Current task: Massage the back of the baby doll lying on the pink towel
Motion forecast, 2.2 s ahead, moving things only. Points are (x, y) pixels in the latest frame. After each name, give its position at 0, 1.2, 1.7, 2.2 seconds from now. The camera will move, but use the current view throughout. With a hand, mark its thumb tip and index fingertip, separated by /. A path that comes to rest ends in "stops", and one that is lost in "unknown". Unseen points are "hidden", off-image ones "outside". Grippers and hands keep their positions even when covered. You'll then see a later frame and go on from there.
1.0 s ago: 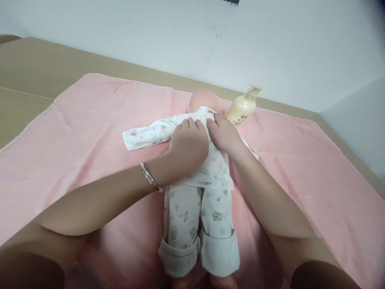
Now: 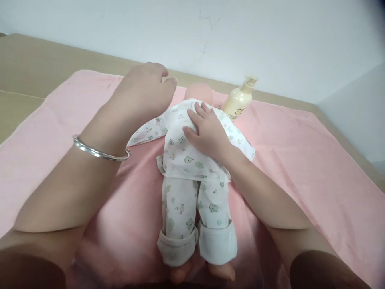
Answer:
left hand: (168, 81)/(167, 89) (186, 96)/(185, 90) (224, 56)/(227, 73) (232, 52)/(224, 75)
right hand: (187, 126)/(187, 111) (180, 135)/(175, 126) (270, 72)/(255, 58) (239, 97)/(238, 68)

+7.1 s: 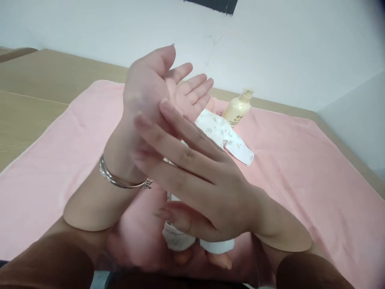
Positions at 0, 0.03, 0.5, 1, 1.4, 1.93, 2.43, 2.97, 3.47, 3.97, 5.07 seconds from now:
right hand: (160, 200)/(131, 164) (159, 197)/(130, 156) (210, 110)/(195, 83) (189, 129)/(181, 121) (200, 121)/(197, 112) (204, 120)/(206, 115) (204, 123)/(198, 116) (203, 121)/(209, 123) stops

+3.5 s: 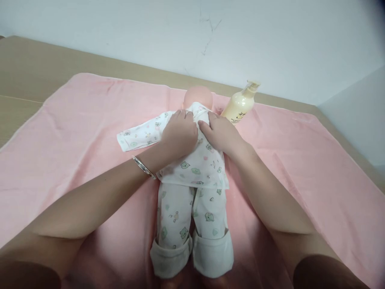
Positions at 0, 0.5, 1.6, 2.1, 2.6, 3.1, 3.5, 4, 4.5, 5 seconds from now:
left hand: (192, 123)/(192, 123) (191, 120)/(189, 119) (195, 126)/(189, 117) (194, 131)/(190, 118) (189, 115)/(189, 122) (191, 119)/(191, 124) (193, 122)/(190, 123) (191, 122)/(186, 118) (187, 115)/(185, 121) (187, 121)/(189, 122)

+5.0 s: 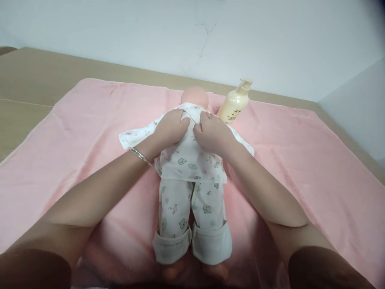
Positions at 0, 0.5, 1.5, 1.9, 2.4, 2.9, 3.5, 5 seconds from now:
left hand: (185, 119)/(187, 121) (183, 117)/(187, 113) (189, 124)/(190, 115) (186, 117)/(188, 121) (188, 123)/(189, 123) (185, 119)/(186, 111) (184, 118)/(191, 114) unknown
right hand: (200, 124)/(200, 123) (201, 117)/(201, 120) (200, 117)/(202, 127) (194, 126)/(197, 125) (198, 120)/(201, 116) (197, 115)/(195, 105) (198, 117)/(193, 103) (158, 161)/(141, 157)

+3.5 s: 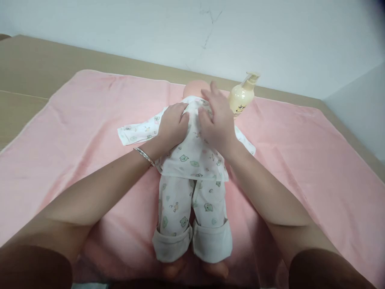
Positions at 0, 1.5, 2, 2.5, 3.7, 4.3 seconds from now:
right hand: (200, 112)/(194, 97) (157, 158)/(140, 153) (162, 153)/(153, 148) (157, 166)/(141, 157) (241, 82)/(239, 65) (248, 85)/(236, 78)

